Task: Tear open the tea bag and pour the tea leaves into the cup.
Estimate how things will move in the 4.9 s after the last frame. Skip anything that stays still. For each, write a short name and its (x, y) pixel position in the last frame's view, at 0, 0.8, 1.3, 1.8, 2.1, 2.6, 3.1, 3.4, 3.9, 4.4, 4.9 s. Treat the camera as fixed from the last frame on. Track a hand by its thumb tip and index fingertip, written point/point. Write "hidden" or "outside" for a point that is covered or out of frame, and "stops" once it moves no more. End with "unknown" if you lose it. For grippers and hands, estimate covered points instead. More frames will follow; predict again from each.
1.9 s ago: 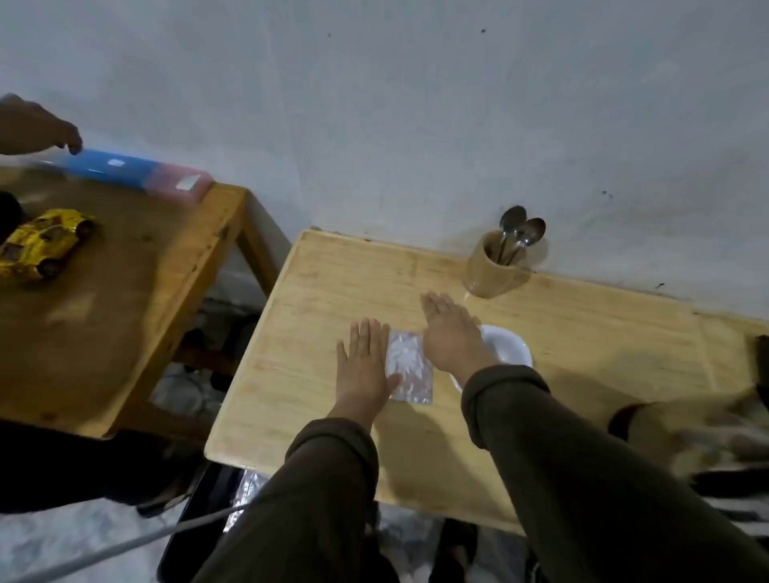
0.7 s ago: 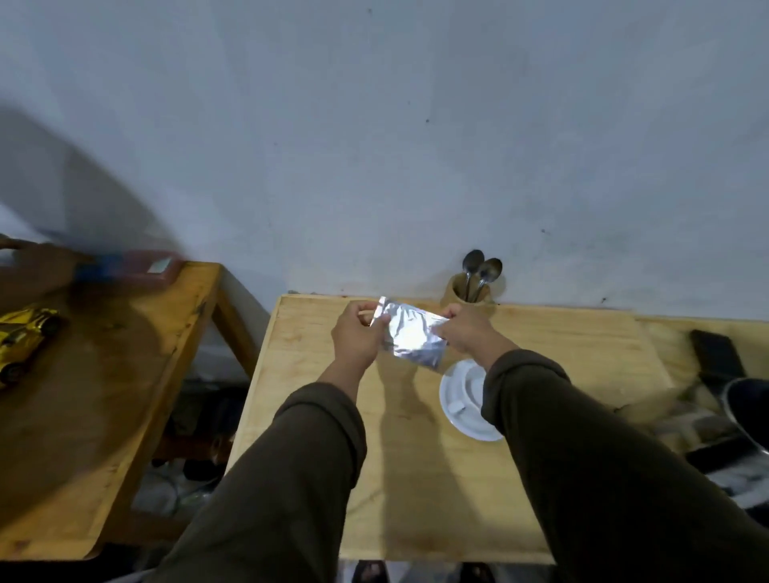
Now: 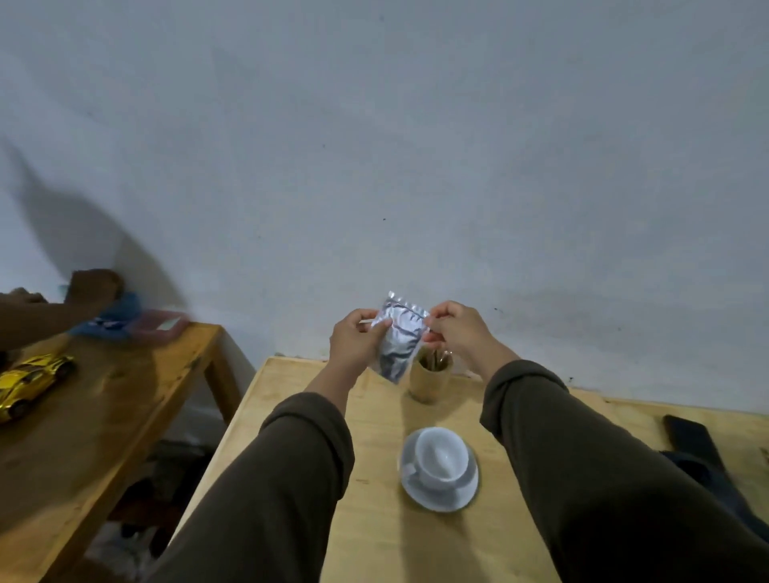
silver foil tea sachet: (399, 338) (435, 364) (428, 367) (419, 365) (411, 364) (415, 389) (423, 462) (433, 459) (450, 433) (448, 428) (441, 426)
left hand: (389, 319)/(381, 315) (433, 321)/(437, 331) (426, 319)/(441, 330) (410, 322)/(427, 325) (393, 322)/(408, 322) (407, 352)/(417, 362) (416, 425)/(408, 441) (418, 431)/(415, 440) (422, 392)/(421, 423) (415, 384)/(424, 422) (432, 386)/(436, 424)
right hand: (427, 321)/(429, 321) (445, 321)/(443, 320) (442, 316)/(437, 319) (436, 331)/(431, 334) (444, 341)/(439, 346) (455, 345)/(452, 350) (445, 471)/(439, 433) (455, 455)/(443, 448) (462, 443)/(467, 455) (462, 444)/(470, 452) (454, 444)/(468, 453)

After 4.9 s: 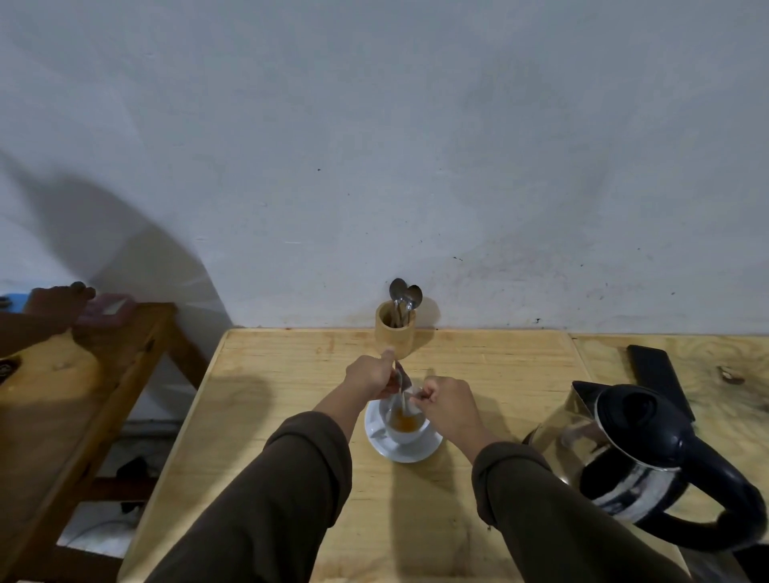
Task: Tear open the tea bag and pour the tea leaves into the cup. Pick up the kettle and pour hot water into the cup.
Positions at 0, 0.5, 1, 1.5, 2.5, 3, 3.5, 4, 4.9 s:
silver foil tea sachet: (400, 383) (401, 383) (410, 392) (371, 372) (329, 421) stops
steel electric kettle with black handle: (620, 456) (620, 456) (620, 456) (620, 456) (620, 456) (620, 456) (620, 456) (604, 454) (563, 441)
left hand: (390, 345)/(398, 381) (393, 342)/(403, 376) (389, 386)/(390, 386) (340, 370)/(347, 364) (306, 445)/(310, 435) (313, 443)/(309, 424) (405, 507)/(376, 483) (490, 543)/(456, 515) (439, 494)/(421, 512)
right hand: (414, 399)/(425, 408) (416, 397)/(420, 403) (430, 399)/(424, 357) (379, 380)/(388, 371) (331, 432)/(335, 439) (318, 436)/(320, 426) (466, 427)/(462, 397) (677, 504)/(689, 452) (672, 464)/(667, 439)

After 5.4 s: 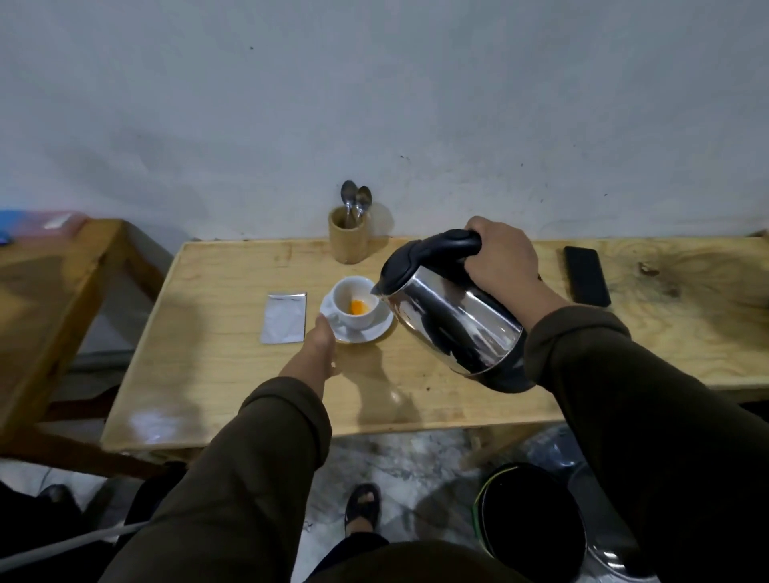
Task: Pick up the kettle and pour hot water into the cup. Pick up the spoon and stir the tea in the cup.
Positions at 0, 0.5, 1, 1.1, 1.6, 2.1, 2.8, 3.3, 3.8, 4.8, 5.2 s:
steel electric kettle with black handle: (454, 309) (444, 294) (439, 290) (439, 289) (438, 290) (437, 289) (446, 297) (500, 299) (535, 317) stops
left hand: (326, 310)/(331, 330) (332, 306)/(338, 320) (331, 306)/(336, 321) (332, 304)/(337, 322) (330, 304)/(335, 321) (331, 304)/(333, 321) (328, 305)/(332, 324) (385, 364)/(386, 364) (424, 396)/(398, 369) (405, 369)/(392, 365) (352, 348)/(340, 358)
right hand: (479, 254)/(467, 241) (427, 228)/(418, 224) (417, 219)/(409, 221) (415, 216)/(407, 220) (415, 220)/(406, 221) (416, 217)/(408, 220) (457, 229)/(445, 225) (568, 284)/(569, 270) (602, 341)/(610, 330) (543, 310)/(554, 283) (429, 307)/(426, 291)

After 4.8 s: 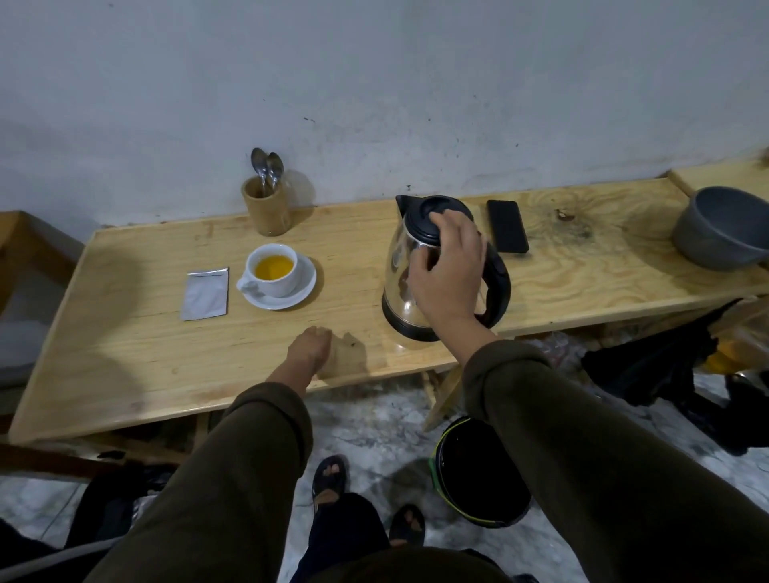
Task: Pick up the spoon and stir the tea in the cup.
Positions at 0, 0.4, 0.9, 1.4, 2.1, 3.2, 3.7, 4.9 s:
metal spoon: (274, 179) (274, 179) (274, 179) (274, 179) (263, 169) (275, 265) (276, 264) (272, 249)
left hand: (325, 327)/(316, 327) (268, 312)/(263, 325) (233, 280)/(242, 302) (246, 273)/(254, 296) (247, 273)/(246, 279) (247, 276)/(252, 288) stops
right hand: (422, 244)/(433, 218) (324, 257)/(324, 243) (271, 214)/(277, 214) (275, 173)/(282, 174) (270, 148)/(270, 153) (279, 253)/(283, 254) (282, 242)/(281, 241) (274, 227)/(271, 234)

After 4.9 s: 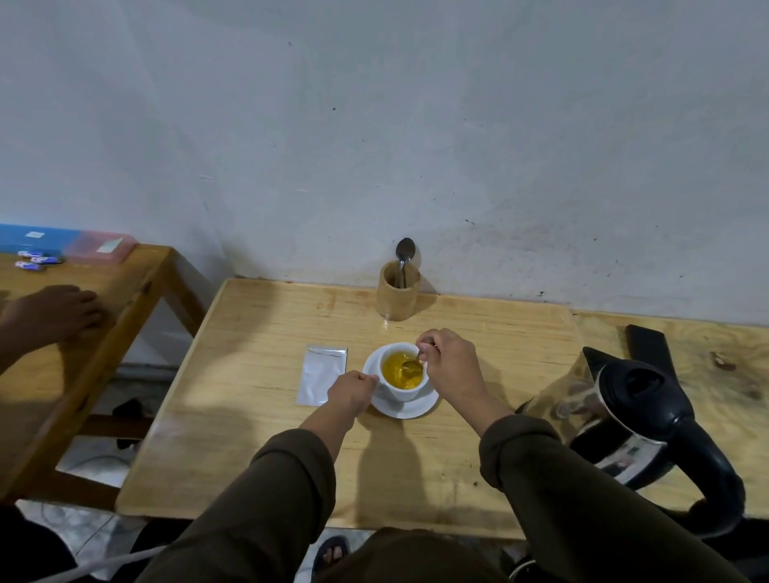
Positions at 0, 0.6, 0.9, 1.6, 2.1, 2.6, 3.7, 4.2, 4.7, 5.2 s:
metal spoon: (416, 361) (411, 359) (400, 356) (404, 365) (407, 357) (408, 356) (416, 381) (424, 419) (466, 416) (460, 403)
left hand: (373, 373)/(369, 383) (374, 374)/(369, 385) (375, 374)/(369, 386) (374, 373)/(369, 384) (375, 374)/(369, 385) (375, 375)/(369, 386) (375, 373)/(370, 384) (370, 378)/(372, 383) (388, 407)/(363, 393) (389, 411)/(360, 386)
right hand: (426, 341)/(419, 345) (417, 337)/(409, 342) (410, 340)/(403, 345) (411, 343)/(407, 351) (409, 346)/(402, 349) (412, 345)/(403, 346) (415, 371)/(413, 371) (431, 452)/(431, 449) (466, 446)/(468, 441) (462, 430)/(462, 427)

